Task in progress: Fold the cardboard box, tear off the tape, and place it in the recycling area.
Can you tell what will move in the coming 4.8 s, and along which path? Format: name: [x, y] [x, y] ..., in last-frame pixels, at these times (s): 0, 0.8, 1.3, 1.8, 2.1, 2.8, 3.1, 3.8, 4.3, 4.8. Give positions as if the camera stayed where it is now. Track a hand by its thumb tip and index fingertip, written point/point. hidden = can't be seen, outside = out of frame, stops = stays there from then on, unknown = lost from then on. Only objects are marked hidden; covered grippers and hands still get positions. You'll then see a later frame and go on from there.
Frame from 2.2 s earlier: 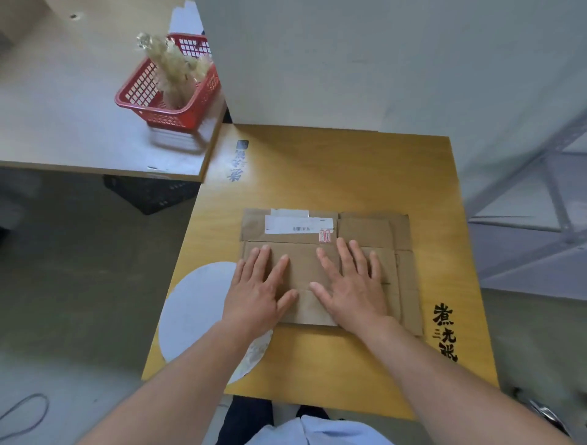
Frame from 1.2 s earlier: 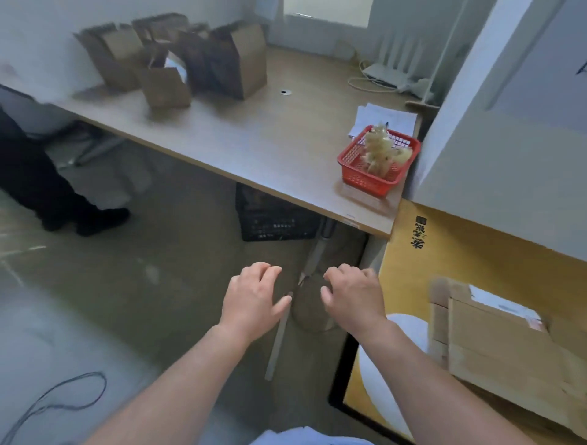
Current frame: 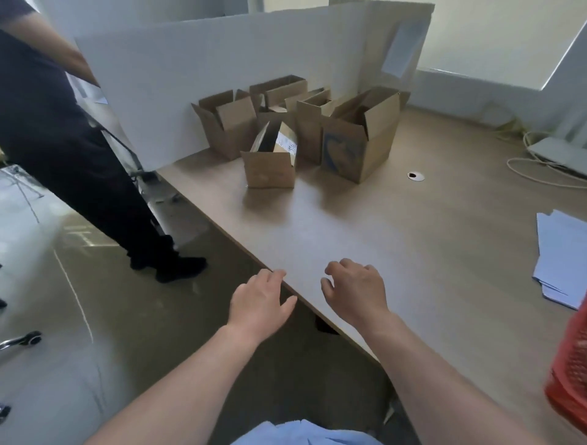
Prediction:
small cardboard box with red and green print: [271, 160] [271, 160] [276, 155] [277, 159] [291, 180] [308, 194] [307, 195] [316, 178] [303, 170] [302, 165]
left hand: [295, 285]/[283, 259] [242, 159]/[239, 150] [266, 140]/[257, 122] [254, 146]/[255, 145] [258, 148]/[245, 141] [270, 162]/[275, 169] [272, 137]/[280, 163] [275, 122]/[293, 147] [273, 127]/[281, 133] [267, 125]/[281, 126]
right hand: [326, 271]/[328, 268] [290, 172]/[296, 175] [276, 150]/[293, 150] [304, 151]/[306, 148] [332, 163]/[327, 162] [362, 153]/[353, 171] [362, 167]/[344, 179] [362, 146]/[353, 161] [353, 138]/[338, 155] [334, 156]/[337, 154]

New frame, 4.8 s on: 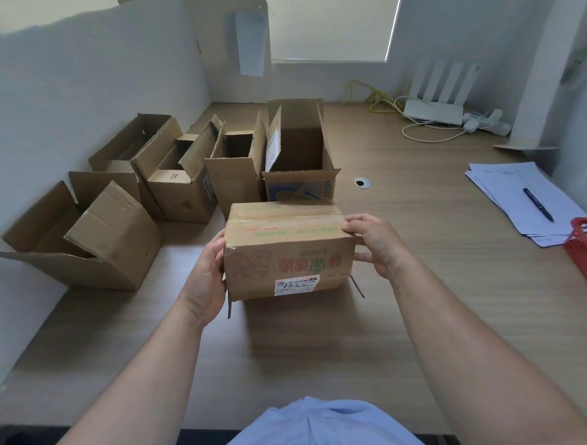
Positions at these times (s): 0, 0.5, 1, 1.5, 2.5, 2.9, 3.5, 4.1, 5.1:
small cardboard box with red and green print: [289, 252] [275, 225] [265, 254] [279, 253] stops
strip of clear packing tape: [289, 221] [284, 212] [299, 242] [322, 236] [321, 228] stops
left hand: [226, 235]/[246, 223] [218, 213]/[232, 186] [273, 231]/[281, 214] [303, 223]/[296, 209] [302, 224]/[301, 198] stops
right hand: [343, 227]/[340, 219] [332, 245]/[344, 222] [319, 291]/[310, 278] [330, 211]/[320, 216] [319, 205]/[319, 203] [323, 199]/[323, 203] [321, 202]/[325, 210] [336, 210]/[327, 208] [331, 206]/[323, 205]

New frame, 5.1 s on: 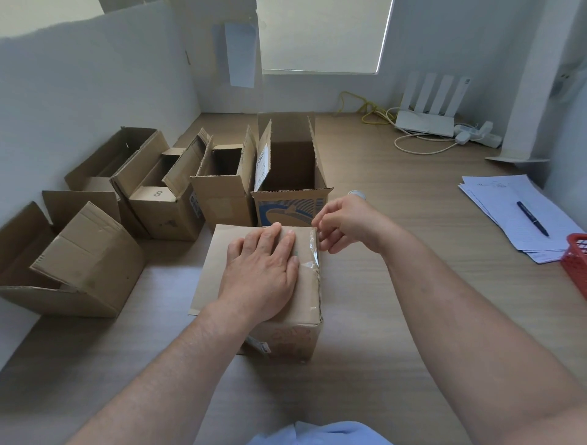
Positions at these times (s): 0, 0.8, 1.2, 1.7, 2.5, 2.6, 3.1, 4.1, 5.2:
small cardboard box with red and green print: [266, 287] [266, 287] [268, 287] [269, 287] [271, 278] [268, 275] [270, 275] [271, 275] [269, 281]
strip of clear packing tape: [315, 252] [314, 252] [314, 256] [315, 255] [318, 254] [314, 254] [316, 254] [319, 265] [317, 251]
left hand: [296, 250]/[290, 221] [298, 248]/[292, 218] [304, 259]/[292, 220] [310, 266]/[294, 220] [313, 300]/[295, 220] [312, 290]/[291, 216] [316, 298]/[291, 220] [312, 291]/[290, 216] [316, 297]/[293, 228]
right hand: [323, 228]/[315, 228] [320, 217]/[321, 224] [314, 223]/[311, 225] [329, 219]/[324, 221] [342, 229]/[341, 234] [354, 225]/[353, 229] [354, 231]/[359, 233] [336, 279]/[342, 287] [344, 238]/[343, 240]

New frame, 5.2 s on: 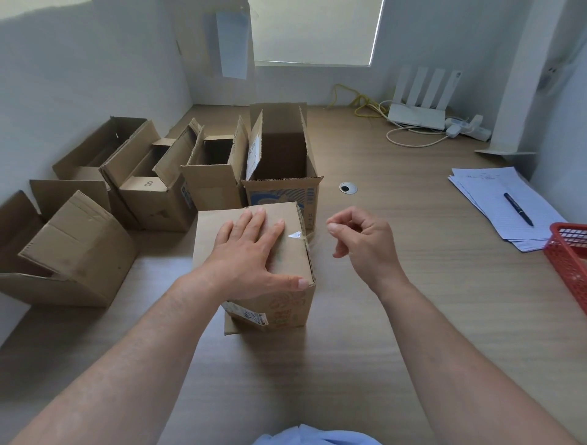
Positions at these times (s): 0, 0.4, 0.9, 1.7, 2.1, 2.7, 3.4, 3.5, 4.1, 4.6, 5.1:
small cardboard box with red and green print: [259, 266] [260, 263] [260, 260] [259, 258] [257, 258] [257, 258] [252, 257] [254, 251] [307, 292] [309, 307] [311, 305]
strip of clear packing tape: [305, 237] [306, 233] [310, 231] [306, 226] [302, 229] [308, 237] [299, 243] [294, 235] [267, 288] [281, 306] [279, 304]
left hand: [304, 280]/[283, 215] [302, 279]/[283, 215] [317, 254]/[278, 224] [314, 258]/[277, 222] [316, 255]/[276, 220] [314, 256]/[277, 211] [305, 254]/[271, 208] [295, 250]/[261, 200] [269, 302]/[251, 270] [289, 323]/[250, 283] [269, 306]/[250, 279]
right hand: [333, 224]/[330, 226] [338, 205]/[344, 186] [308, 243]/[314, 216] [313, 214]/[312, 215] [294, 225]/[296, 218] [313, 238]/[311, 240] [299, 230]/[297, 239] [291, 215]/[290, 226] [262, 281]/[264, 285] [274, 298]/[277, 300] [276, 296]/[280, 298]

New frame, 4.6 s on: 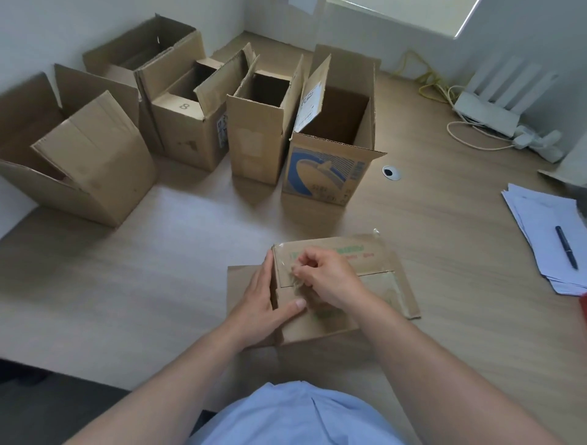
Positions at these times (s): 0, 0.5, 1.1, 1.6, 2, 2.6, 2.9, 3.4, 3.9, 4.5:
strip of clear packing tape: [299, 280] [297, 278] [309, 274] [303, 277] [318, 275] [312, 278] [333, 273] [328, 269] [347, 275] [352, 279]
left hand: [303, 300]/[271, 246] [286, 276]/[272, 242] [284, 275]/[269, 241] [284, 277]/[270, 243] [284, 277]/[270, 241] [320, 330]/[293, 254] [318, 330]/[293, 255] [319, 326]/[294, 252] [330, 337]/[310, 252] [347, 337]/[323, 253]
right hand: [294, 269]/[297, 273] [296, 268]/[301, 272] [316, 260]/[323, 236] [300, 279]/[303, 269] [327, 267]/[328, 271] [305, 285]/[319, 278] [347, 268]/[338, 279] [325, 271]/[343, 267] [354, 269]/[348, 269] [365, 265]/[372, 267]

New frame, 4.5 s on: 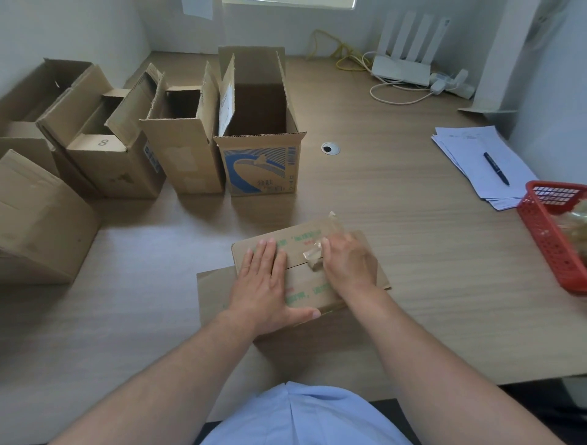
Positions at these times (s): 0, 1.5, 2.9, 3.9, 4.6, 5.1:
strip of clear packing tape: [314, 255] [340, 246] [354, 247] [338, 254] [341, 251] [355, 255]
left hand: [320, 308]/[280, 240] [319, 309]/[283, 239] [333, 303]/[296, 244] [334, 274]/[302, 245] stops
right hand: [320, 239]/[329, 239] [357, 237]/[356, 228] [381, 224]/[383, 230] [330, 223]/[326, 225] [331, 221]/[332, 224] [353, 223]/[353, 222]

